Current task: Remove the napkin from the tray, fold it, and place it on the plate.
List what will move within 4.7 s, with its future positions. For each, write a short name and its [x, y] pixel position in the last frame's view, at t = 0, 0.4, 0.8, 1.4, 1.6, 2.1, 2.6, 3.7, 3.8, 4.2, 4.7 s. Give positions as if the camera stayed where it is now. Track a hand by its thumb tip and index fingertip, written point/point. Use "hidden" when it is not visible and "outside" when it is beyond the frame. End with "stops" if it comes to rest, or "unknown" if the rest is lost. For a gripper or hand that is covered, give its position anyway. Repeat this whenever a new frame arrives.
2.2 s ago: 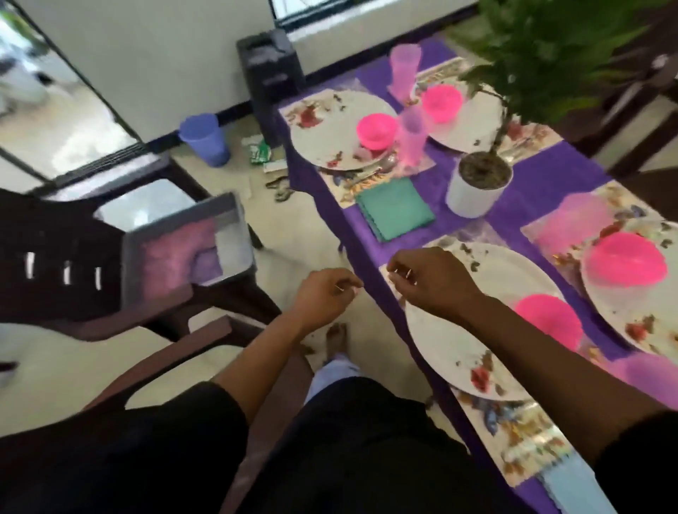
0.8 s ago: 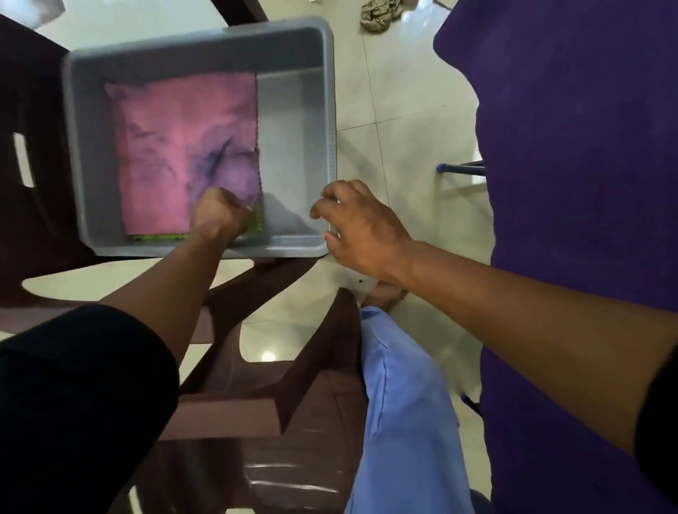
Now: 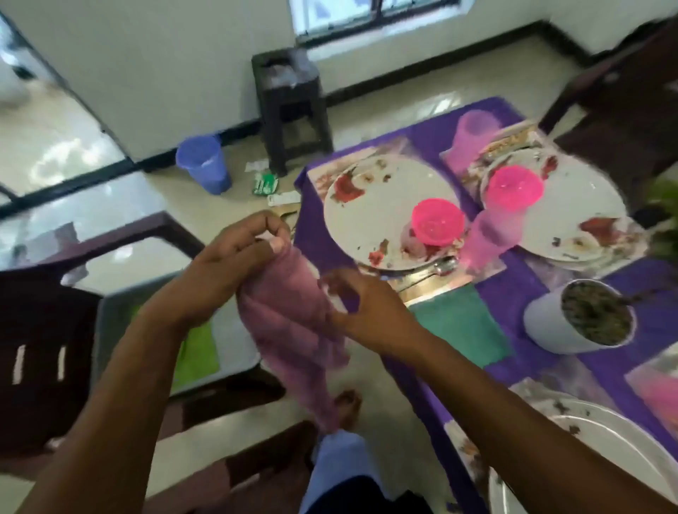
pink cloth napkin: [293, 323] outside hidden hidden hidden hidden hidden hidden hidden hidden hidden
left hand: [286, 240]/[285, 247] outside outside unknown
right hand: [325, 312]/[321, 280] [503, 434]/[496, 384] outside unknown

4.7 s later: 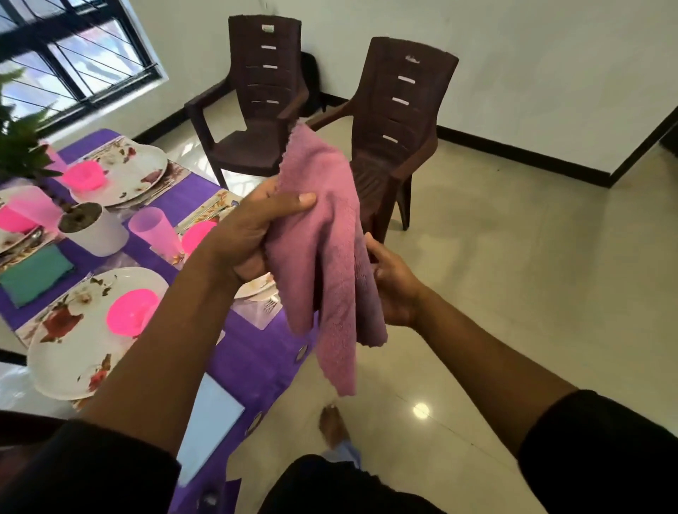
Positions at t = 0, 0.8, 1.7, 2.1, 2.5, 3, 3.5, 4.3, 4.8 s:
pink cloth napkin: [326, 249] [261, 178] [297, 116] [276, 83] [246, 61] [217, 39] [224, 59] [270, 103] [257, 83]
left hand: [312, 203]/[324, 188] [219, 141]/[220, 136] [234, 131]/[228, 128] [201, 92]/[188, 88] [161, 56]/[148, 54] [140, 39]/[124, 33] [152, 65]/[146, 59] [254, 114]/[250, 104] [237, 62]/[239, 61]
right hand: [363, 236]/[326, 269] [321, 187]/[329, 170] [335, 65]/[326, 60] [317, 28]/[317, 17] [289, 2]/outside outside [258, 18]/[257, 13] [247, 77]/[243, 67] [226, 75]/[222, 70]

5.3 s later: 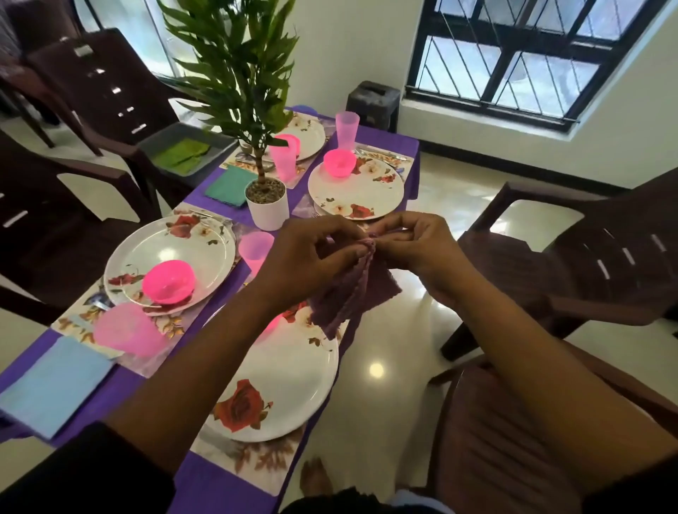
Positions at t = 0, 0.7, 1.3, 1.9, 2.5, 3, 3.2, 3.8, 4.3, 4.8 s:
pink cloth napkin: [355, 284] [335, 239] [341, 202] [330, 206] [332, 201] [330, 214] [330, 224] [338, 253] [338, 253] [335, 248]
left hand: [359, 246]/[365, 234] [338, 207]/[327, 204] [324, 197]/[306, 195] [313, 194]/[280, 173] [311, 197]/[292, 198] [296, 213]/[293, 209] [319, 224]/[292, 211] [334, 272]/[299, 252] [330, 270]/[314, 255] [337, 257]/[313, 252]
right hand: [365, 243]/[370, 235] [343, 202]/[338, 201] [356, 164]/[355, 166] [340, 174]/[330, 145] [332, 169]/[328, 161] [356, 201]/[331, 189] [346, 212]/[330, 208] [353, 238]/[330, 234] [346, 238]/[333, 237] [340, 244]/[327, 230]

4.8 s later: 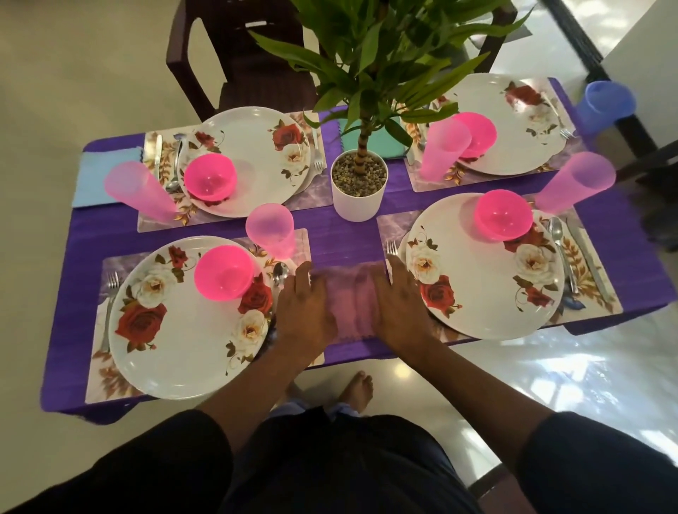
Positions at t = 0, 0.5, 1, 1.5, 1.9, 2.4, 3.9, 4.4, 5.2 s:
pink cloth napkin: [352, 302] [352, 302] [351, 302] [365, 303] stops
left hand: [333, 314]/[324, 281] [347, 335]/[336, 271] [324, 332]/[335, 279] [379, 301]/[387, 272] [544, 254]/[560, 247] [674, 220]/outside outside [665, 17]/[663, 14] [477, 21]/[476, 20]
right hand: [362, 303]/[371, 275] [366, 319]/[361, 272] [369, 319]/[362, 289] [403, 298]/[408, 273] [594, 251]/[591, 239] outside outside outside/[674, 19] [476, 25]/[464, 29]

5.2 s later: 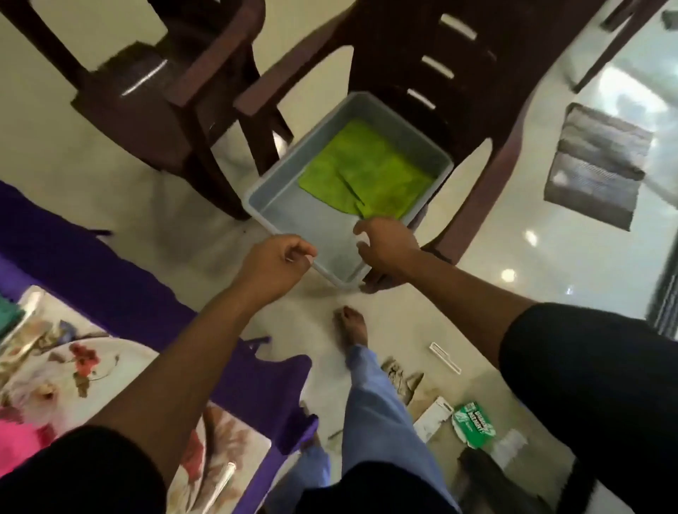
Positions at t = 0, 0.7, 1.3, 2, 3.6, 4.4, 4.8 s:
green cloth napkin: [364, 173] [362, 167] [320, 167] [163, 227] outside outside outside
left hand: [309, 257]/[314, 253] [329, 244]/[328, 235] [326, 169]/[313, 157] outside unknown
right hand: [361, 241]/[356, 227] [375, 210]/[369, 210] [309, 117]/[308, 126] [50, 201]/outside outside outside outside

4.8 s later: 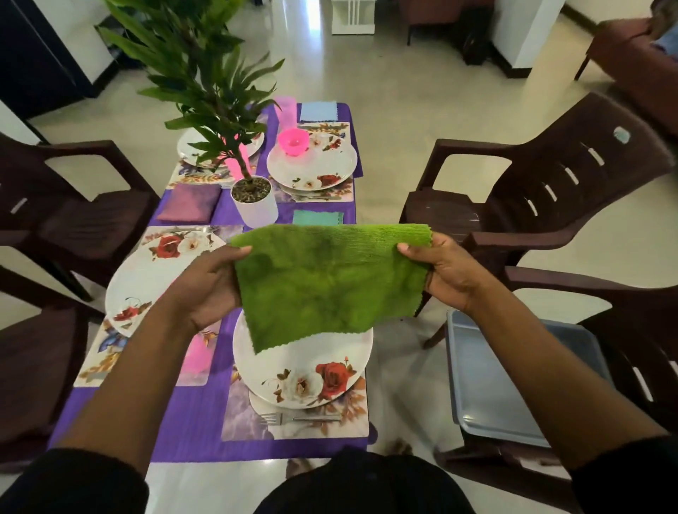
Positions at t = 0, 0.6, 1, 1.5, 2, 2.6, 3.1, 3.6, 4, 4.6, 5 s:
green cloth napkin: [331, 281] [344, 278] [338, 251] [330, 214] [324, 186] [332, 183] [339, 212] [348, 290] [337, 293] [322, 302] [305, 309]
left hand: [249, 253]/[271, 243] [275, 272]/[255, 240] [265, 237]/[265, 222] [246, 187]/[246, 182] [221, 150]/[224, 159] [229, 148]/[229, 143] [263, 196]/[271, 190] [323, 273]/[343, 263] [319, 280]/[322, 254] [285, 319]/[287, 300] [263, 312]/[259, 301]
right hand: [400, 251]/[389, 240] [410, 243]/[424, 231] [407, 251]/[403, 232] [411, 184]/[415, 181] [407, 144]/[413, 156] [409, 135]/[410, 139] [405, 183]/[394, 177] [326, 281]/[335, 259] [340, 270]/[339, 260] [351, 281]/[339, 270] [340, 293]/[328, 279]

